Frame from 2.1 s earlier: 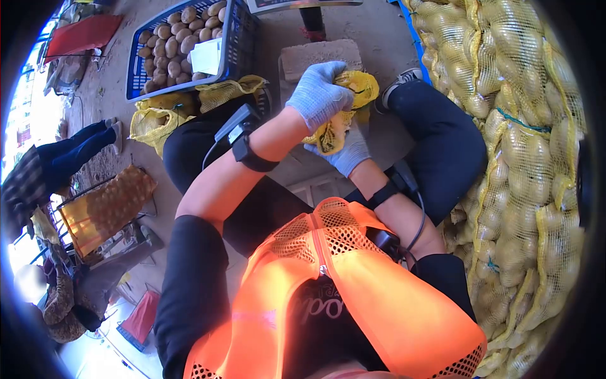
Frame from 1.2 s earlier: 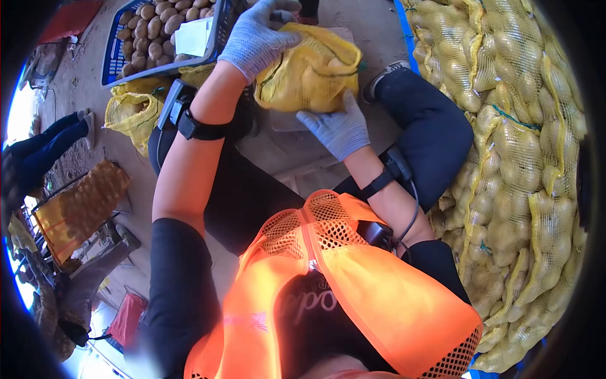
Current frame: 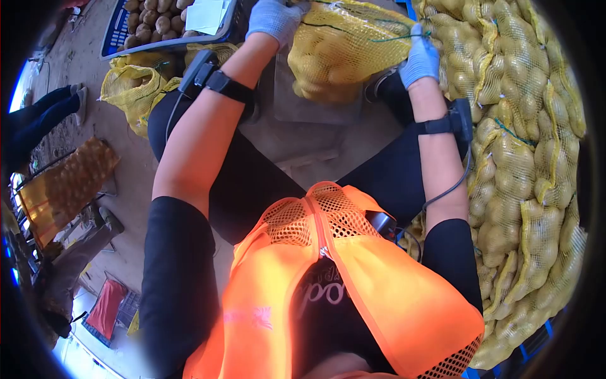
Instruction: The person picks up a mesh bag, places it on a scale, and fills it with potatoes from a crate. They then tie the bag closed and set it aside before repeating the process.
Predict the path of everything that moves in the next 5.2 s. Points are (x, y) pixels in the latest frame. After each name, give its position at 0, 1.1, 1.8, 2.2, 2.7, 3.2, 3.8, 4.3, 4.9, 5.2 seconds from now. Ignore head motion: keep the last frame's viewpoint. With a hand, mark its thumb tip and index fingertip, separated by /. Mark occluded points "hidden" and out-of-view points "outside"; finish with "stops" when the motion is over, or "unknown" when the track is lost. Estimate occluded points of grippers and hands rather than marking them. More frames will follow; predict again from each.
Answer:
yellow mesh bag of potatoes: (339, 52) (360, 41) (357, 54) (350, 62) (342, 40) (342, 40) (343, 42) (344, 42) (344, 40) (348, 39)
white paper label: (205, 16) (205, 16) (205, 16) (205, 16) (215, 11) (211, 10) (212, 9) (212, 8) (213, 13) outside
left hand: (314, 2)/outside (311, 4)/outside (384, 36)/(375, 21) (352, 62)/(334, 43) (221, 7)/(198, 7) (222, 15)/(214, 15) (227, 13)/(220, 16) (226, 10)/(224, 16) (205, 19)/(207, 16) outside
right hand: (424, 24)/(413, 24) (429, 37)/(435, 33) (427, 32)/(417, 34) (418, 41)/(406, 36) (399, 32)/(384, 27) (395, 34)/(385, 30) (394, 38)/(382, 33) (393, 39)/(382, 33) (393, 37)/(383, 31) (396, 36)/(389, 33)

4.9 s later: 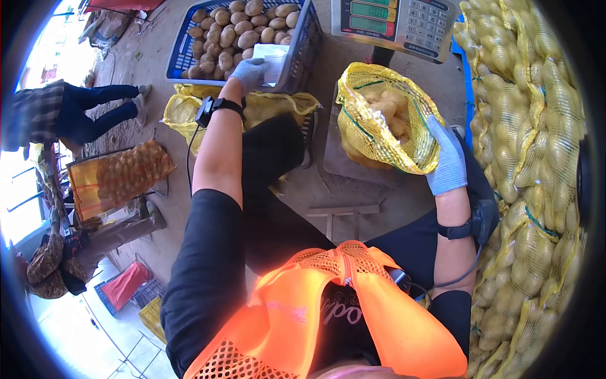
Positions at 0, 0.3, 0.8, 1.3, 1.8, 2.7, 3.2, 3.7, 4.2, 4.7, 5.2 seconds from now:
yellow mesh bag of potatoes: (384, 119) (387, 121) (404, 156) (426, 216) (394, 169) (409, 147) (395, 133) (394, 156) (378, 148) (381, 140) (385, 161)
white paper label: (271, 61) outside (393, 151) hidden hidden hidden hidden hidden hidden hidden hidden
left hand: (264, 66)/(266, 62) (324, 31)/(321, 28) (368, 133)/(364, 131) (448, 119)/(424, 124) (324, 96)/(328, 120) (415, 204)/(422, 194) (423, 150)/(421, 145) (364, 147)/(363, 148) (400, 89)/(397, 95) (349, 74)/(351, 87) (396, 107)/(393, 102)
right hand: (432, 120)/(425, 110) (435, 120)/(429, 114) (450, 137)/(451, 140) (485, 221)/(509, 145) (402, 132)/(406, 140) (367, 120)/(368, 112) (353, 115)/(359, 104) (425, 103)/(399, 105) (388, 137)/(393, 119) (398, 118)/(400, 119) (416, 114)/(391, 127)

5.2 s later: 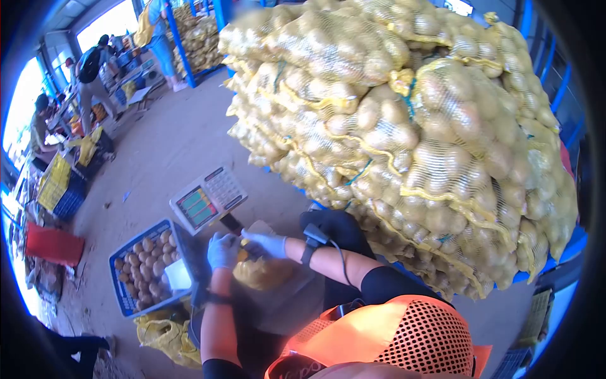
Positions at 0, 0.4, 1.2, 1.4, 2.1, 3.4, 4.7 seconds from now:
yellow mesh bag of potatoes: (260, 268) (262, 267) (261, 267) (259, 268) (256, 264) outside hidden
left hand: (240, 241)/(238, 241) (235, 250)/(234, 250) (250, 261)/(250, 261) (245, 256)/(246, 257) (242, 256)/(240, 259) (354, 94)/(377, 68) (194, 342)/(183, 350)
right hand: (243, 235)/(243, 251) (246, 257)/(240, 244) (240, 246)/(242, 239) stops

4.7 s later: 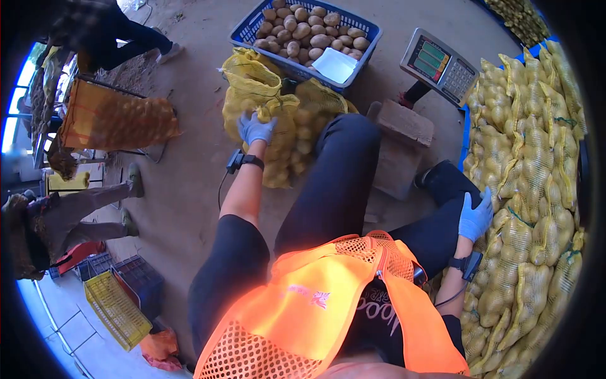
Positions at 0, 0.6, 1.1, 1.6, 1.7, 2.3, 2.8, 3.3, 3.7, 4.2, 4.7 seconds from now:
yellow mesh bag of potatoes: (277, 142) (270, 182) (261, 178) (410, 133) (434, 149) (431, 154) (443, 143) (442, 144) (430, 138) (432, 137) (432, 127)
left hand: (272, 118)/(252, 113) (266, 185)/(264, 174) (221, 150)/(215, 142) (533, 42)/(523, 21) (515, 130)/(513, 116) (450, 148)/(442, 130) (444, 99)/(435, 90) (433, 170)/(424, 156) (434, 115)/(425, 112) (347, 55)/(338, 53) (333, 35)/(321, 20)
right hand: (471, 194)/(490, 187) (474, 201)/(491, 197) (470, 208)/(485, 204) (431, 179)/(384, 176) (440, 181)/(401, 167) (440, 166)/(417, 168) (509, 150)/(506, 156) (456, 148)/(451, 140) (439, 147)/(440, 139) (463, 144)/(452, 138) (462, 138)/(452, 133)

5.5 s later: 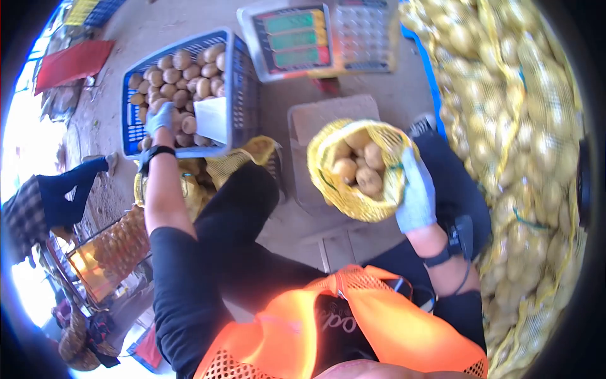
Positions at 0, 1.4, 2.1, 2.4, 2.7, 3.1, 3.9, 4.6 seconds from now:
yellow mesh bag of potatoes: (361, 170) (360, 183) (341, 196) (348, 190) (348, 189) (354, 177) (364, 190) (365, 190)
potato: (159, 106) (364, 223) hidden hidden hidden hidden hidden hidden
left hand: (172, 101)/(160, 104) (330, 197)/(346, 169) (300, 145)/(276, 121) (305, 182)/(301, 149) (195, 123)/(188, 113) (189, 112)/(182, 107) (255, 119)/(252, 108) (224, 132)/(218, 130)
right hand: (410, 151)/(392, 144) (410, 159)/(406, 147) (405, 168)/(419, 143) (408, 181)/(402, 146) (415, 199)/(409, 152) (404, 188)/(406, 139) (409, 205)/(413, 164) (434, 172)/(456, 139)

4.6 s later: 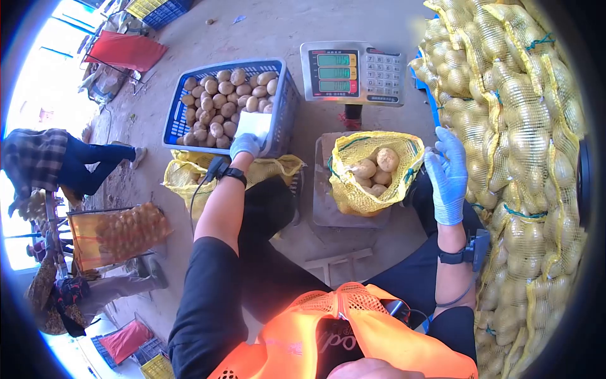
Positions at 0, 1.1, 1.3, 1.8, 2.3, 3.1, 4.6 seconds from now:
yellow mesh bag of potatoes: (374, 172) (370, 185) (378, 183) (429, 232) (378, 204) (381, 197) (363, 200)
white paper label: (253, 127) (377, 169) (390, 176) (423, 214) hidden hidden hidden
left hand: (261, 142)/(256, 140) (357, 181)/(358, 175) (382, 178)/(383, 166) (422, 185)/(423, 185) (302, 124)/(310, 145) (395, 281)/(399, 274) (364, 149)/(365, 152)
right hand: (425, 157)/(438, 133) (411, 178)/(417, 149) (413, 175)/(415, 155) (491, 228)/(494, 159) (377, 186)/(373, 184) (356, 186)/(364, 183) (372, 201)/(376, 178)

